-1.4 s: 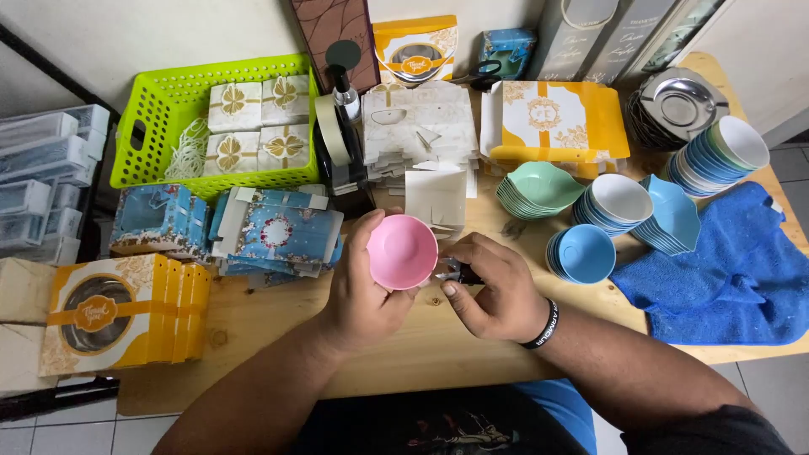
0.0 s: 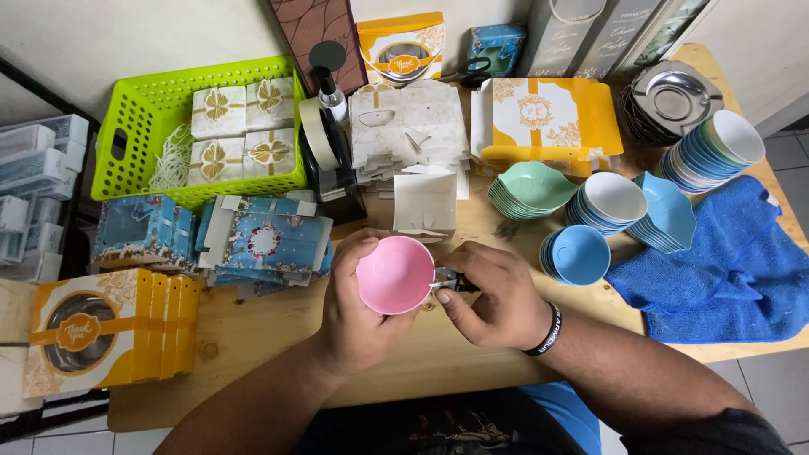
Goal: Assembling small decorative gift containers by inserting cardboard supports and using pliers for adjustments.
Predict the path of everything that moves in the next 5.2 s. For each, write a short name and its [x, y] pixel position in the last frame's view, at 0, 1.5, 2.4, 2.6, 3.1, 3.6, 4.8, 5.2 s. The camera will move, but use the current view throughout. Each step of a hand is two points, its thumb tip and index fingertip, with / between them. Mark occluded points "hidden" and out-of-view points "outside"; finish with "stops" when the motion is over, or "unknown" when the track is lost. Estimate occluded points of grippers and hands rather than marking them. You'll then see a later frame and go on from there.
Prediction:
small pink plastic bowl: [396, 274] [405, 278] [408, 278] [409, 280] [411, 280] [410, 279] stops
left hand: [420, 291]/[371, 243] [436, 309]/[392, 244] [429, 318]/[403, 242] [430, 321]/[405, 243] [432, 320]/[405, 243] [433, 318]/[402, 242] [434, 307]/[393, 238] [432, 309]/[396, 238]
right hand: [437, 286]/[434, 268] [443, 296]/[445, 284] [451, 289]/[450, 281] [451, 293]/[450, 285] [450, 285]/[453, 286] [445, 299]/[449, 284] [441, 295]/[446, 283] [447, 283]/[452, 277]

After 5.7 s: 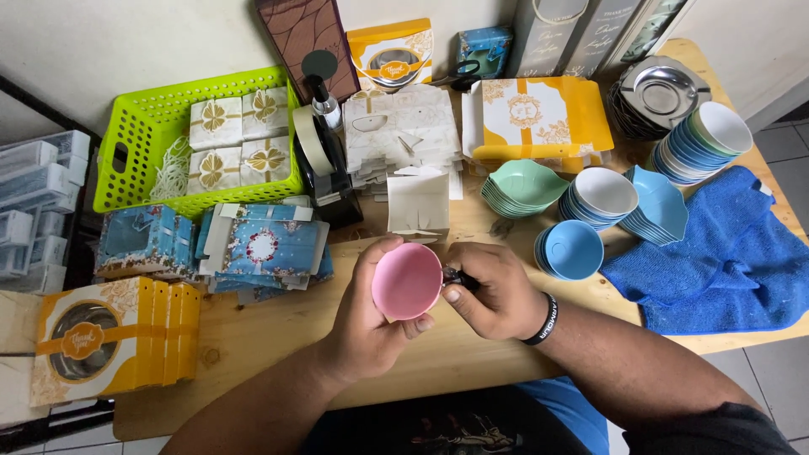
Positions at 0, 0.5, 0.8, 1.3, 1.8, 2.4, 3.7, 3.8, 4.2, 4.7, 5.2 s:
small pink plastic bowl: [407, 282] [407, 283] [405, 280] [408, 278] [408, 279] [414, 292] [414, 299] [414, 299] [412, 297] stops
small metal clipper pliers with black handle: [459, 277] [456, 277] [455, 288] [459, 272] [458, 274] [467, 272] [451, 287] stops
left hand: [429, 320]/[399, 243] [431, 321]/[402, 245] [430, 315]/[397, 243] [428, 316]/[404, 243] [423, 314]/[408, 240] [408, 312]/[433, 255] [425, 320]/[437, 271] [424, 318]/[435, 271] [424, 319]/[431, 268] [433, 316]/[431, 266] [440, 314]/[430, 263]
right hand: [447, 291]/[444, 280] [445, 284]/[447, 281] [441, 298]/[446, 287] [447, 284]/[450, 275] [443, 280]/[445, 277] [459, 284]/[450, 258] [451, 296]/[437, 283] [454, 296]/[436, 281] [448, 295]/[432, 287] stops

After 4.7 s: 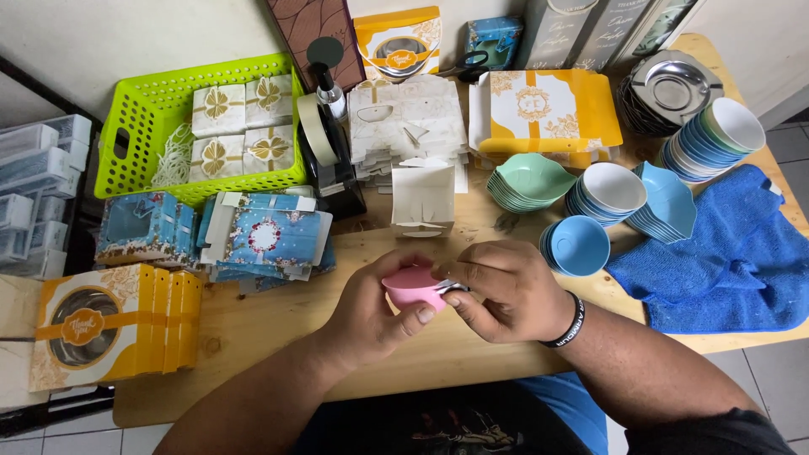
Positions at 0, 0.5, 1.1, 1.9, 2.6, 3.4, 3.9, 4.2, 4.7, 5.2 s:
small pink plastic bowl: [413, 288] [412, 286] [411, 281] [409, 282] [410, 281] [434, 279] [412, 273] [413, 274] [400, 262] [387, 244]
small metal clipper pliers with black handle: [450, 286] [451, 281] [448, 280] [445, 283] [443, 282] [467, 254] [487, 262] [494, 308] [444, 271] [454, 242]
left hand: [437, 310]/[435, 260] [445, 308]/[435, 256] [437, 303]/[421, 258] [443, 302]/[417, 258] [445, 303]/[415, 256] [439, 311]/[427, 235] [433, 295]/[404, 240] [434, 291]/[404, 247] [426, 276]/[387, 236] [396, 267]/[388, 228]
right hand: [450, 294]/[438, 279] [446, 286]/[435, 278] [444, 285]/[436, 274] [444, 288]/[435, 276] [442, 285]/[440, 279] [444, 251]/[442, 245] [469, 259]/[458, 240] [472, 312]/[468, 283] [411, 276]/[412, 272] [435, 259]/[418, 231]

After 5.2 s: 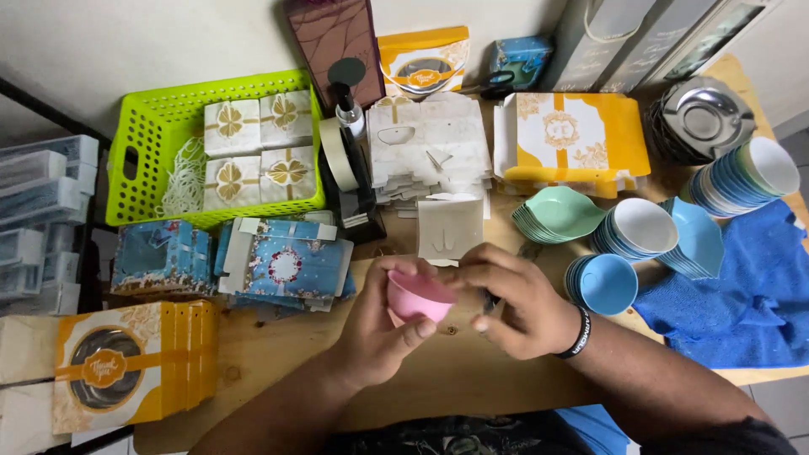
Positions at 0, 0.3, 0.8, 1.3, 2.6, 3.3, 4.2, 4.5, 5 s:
small metal clipper pliers with black handle: [490, 301] [466, 300] [468, 304] [461, 305] [459, 306] [467, 295] [479, 303] [481, 313] [477, 305]
left hand: [431, 326]/[419, 277] [435, 327]/[415, 287] [435, 331]/[425, 288] [436, 331]/[422, 287] [445, 335]/[423, 286] [442, 326]/[428, 275] [438, 324]/[425, 278] [424, 330]/[425, 270] [441, 334]/[421, 272]
right hand: [473, 321]/[451, 284] [457, 315]/[445, 276] [460, 314]/[446, 280] [465, 313]/[446, 287] [459, 314]/[447, 295] [464, 304]/[450, 284] [461, 324]/[458, 291] [463, 329]/[463, 308] [464, 318]/[455, 286]

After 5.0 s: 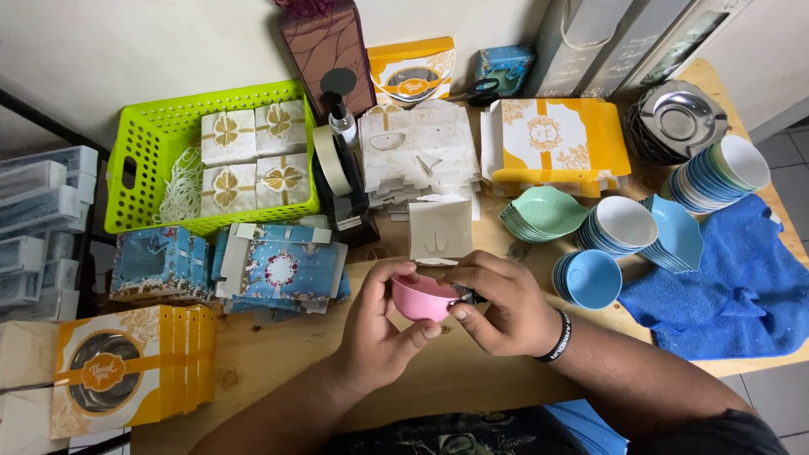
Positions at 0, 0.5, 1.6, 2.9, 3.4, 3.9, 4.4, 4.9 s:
small metal clipper pliers with black handle: [466, 297] [460, 296] [459, 288] [471, 301] [462, 306] [457, 306] [455, 305] [447, 297]
left hand: [433, 326]/[413, 268] [448, 326]/[419, 272] [443, 312]/[428, 264] [446, 329]/[417, 265] [446, 321]/[413, 264] stops

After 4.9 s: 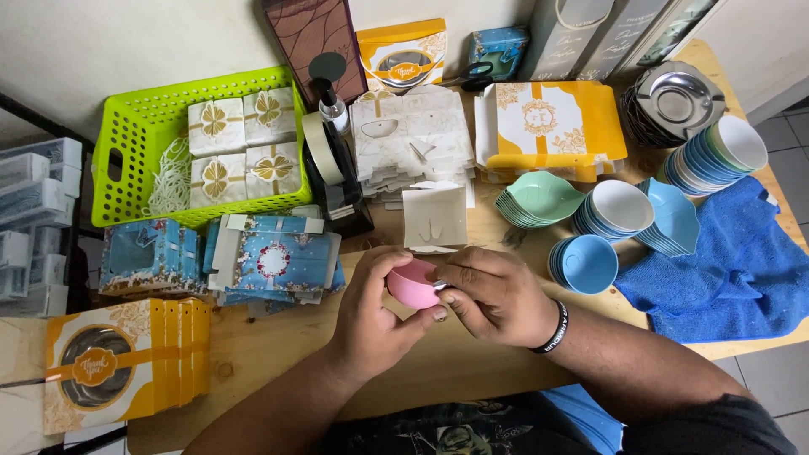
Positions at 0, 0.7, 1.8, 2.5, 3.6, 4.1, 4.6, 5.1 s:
small metal clipper pliers with black handle: [441, 286] [467, 284] [448, 288] [463, 275] [449, 288] [445, 288] [444, 287] [480, 283]
left hand: [441, 307]/[407, 258] [437, 305]/[400, 252] [441, 308]/[405, 255] [442, 311]/[404, 255] [443, 310]/[403, 256] [445, 312]/[408, 257] [443, 311]/[407, 256] [429, 303]/[389, 252]
right hand: [448, 295]/[432, 275] [458, 294]/[450, 262] [444, 298]/[430, 265] [458, 288]/[448, 253] [447, 296]/[432, 265] [449, 296]/[433, 267] [449, 297]/[434, 270] [457, 302]/[447, 255]

